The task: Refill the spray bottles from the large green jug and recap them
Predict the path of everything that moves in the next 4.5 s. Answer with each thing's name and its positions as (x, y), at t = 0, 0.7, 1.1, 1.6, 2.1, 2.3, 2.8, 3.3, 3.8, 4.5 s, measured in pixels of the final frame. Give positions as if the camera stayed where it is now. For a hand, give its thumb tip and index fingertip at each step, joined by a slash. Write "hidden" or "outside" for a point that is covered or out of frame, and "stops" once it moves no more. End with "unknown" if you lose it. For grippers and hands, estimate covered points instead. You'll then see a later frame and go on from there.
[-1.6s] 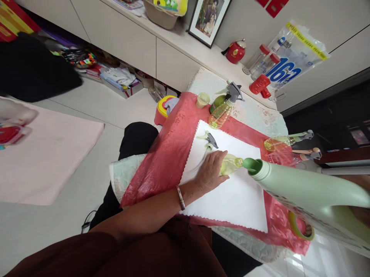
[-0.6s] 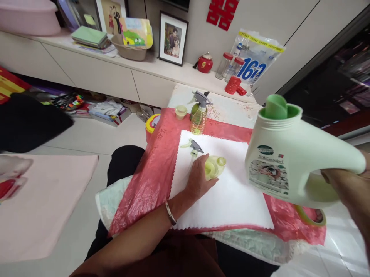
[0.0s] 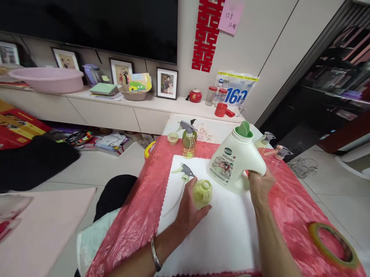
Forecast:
large pale green detergent jug: (235, 160) (245, 164) stops
grey and green trigger spray head: (186, 172) (186, 172) (186, 172) (188, 171) (190, 166) (208, 178) (233, 191) (296, 181) (259, 177) (219, 175)
left hand: (208, 204)/(195, 179) (211, 207)/(194, 178) (187, 211)/(189, 188) (186, 181)/(186, 176) (191, 175)/(189, 174) (205, 193)/(207, 186) (227, 204)/(224, 199) (207, 198)/(206, 179) (215, 194)/(214, 184) (215, 190)/(213, 181)
right hand: (251, 168)/(252, 168) (251, 175)/(263, 163) (288, 183)/(298, 174) (290, 186)/(291, 176) (252, 193)/(250, 186) (225, 201)/(215, 191) (228, 204)/(224, 197) (282, 192)/(286, 184) (247, 187)/(247, 177) (219, 185)/(214, 178)

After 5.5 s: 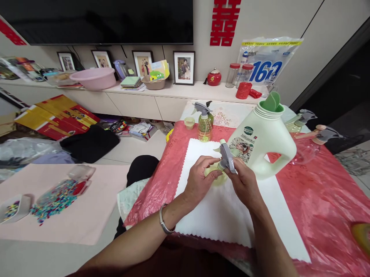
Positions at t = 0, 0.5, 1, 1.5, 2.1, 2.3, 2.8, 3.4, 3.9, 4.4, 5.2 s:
left hand: (224, 170)/(222, 160) (224, 167)/(221, 162) (222, 167)/(219, 161) (220, 167)/(218, 162) (219, 167)/(218, 163) (217, 167)/(217, 163) (218, 167)/(218, 163) (223, 177)/(216, 158) (220, 177)/(216, 158) stops
right hand: (226, 167)/(221, 164) (225, 167)/(220, 162) (225, 168)/(220, 161) (223, 167)/(220, 161) (222, 169)/(219, 164) (222, 169)/(218, 164) (222, 168)/(219, 161) (221, 168)/(221, 164) (218, 168)/(219, 162) (219, 168)/(217, 166) (216, 167)/(221, 165)

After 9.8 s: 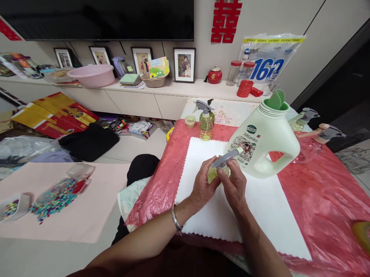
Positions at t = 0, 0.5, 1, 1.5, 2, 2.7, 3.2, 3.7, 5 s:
translucent yellow spray bottle: (215, 174) (214, 174) (215, 174) (215, 174) (220, 175) (218, 173) (214, 171) (220, 180) (269, 200)
grey and green trigger spray head: (226, 158) (225, 159) (226, 159) (225, 159) (243, 155) (241, 149) (225, 158) (247, 171) (331, 200)
left hand: (222, 174)/(216, 157) (222, 175)/(216, 158) (223, 175)/(217, 158) (224, 176)/(217, 158) (228, 193)/(212, 156) (214, 177)/(219, 160) (211, 180)/(212, 158) (212, 181)/(222, 168) (215, 186)/(220, 173)
right hand: (220, 168)/(218, 162) (219, 167)/(218, 162) (219, 168)/(220, 162) (220, 167)/(220, 162) (236, 166)/(231, 159) (237, 171)/(231, 156) (212, 175)/(218, 154) (225, 188)/(234, 167) (308, 201)/(306, 194)

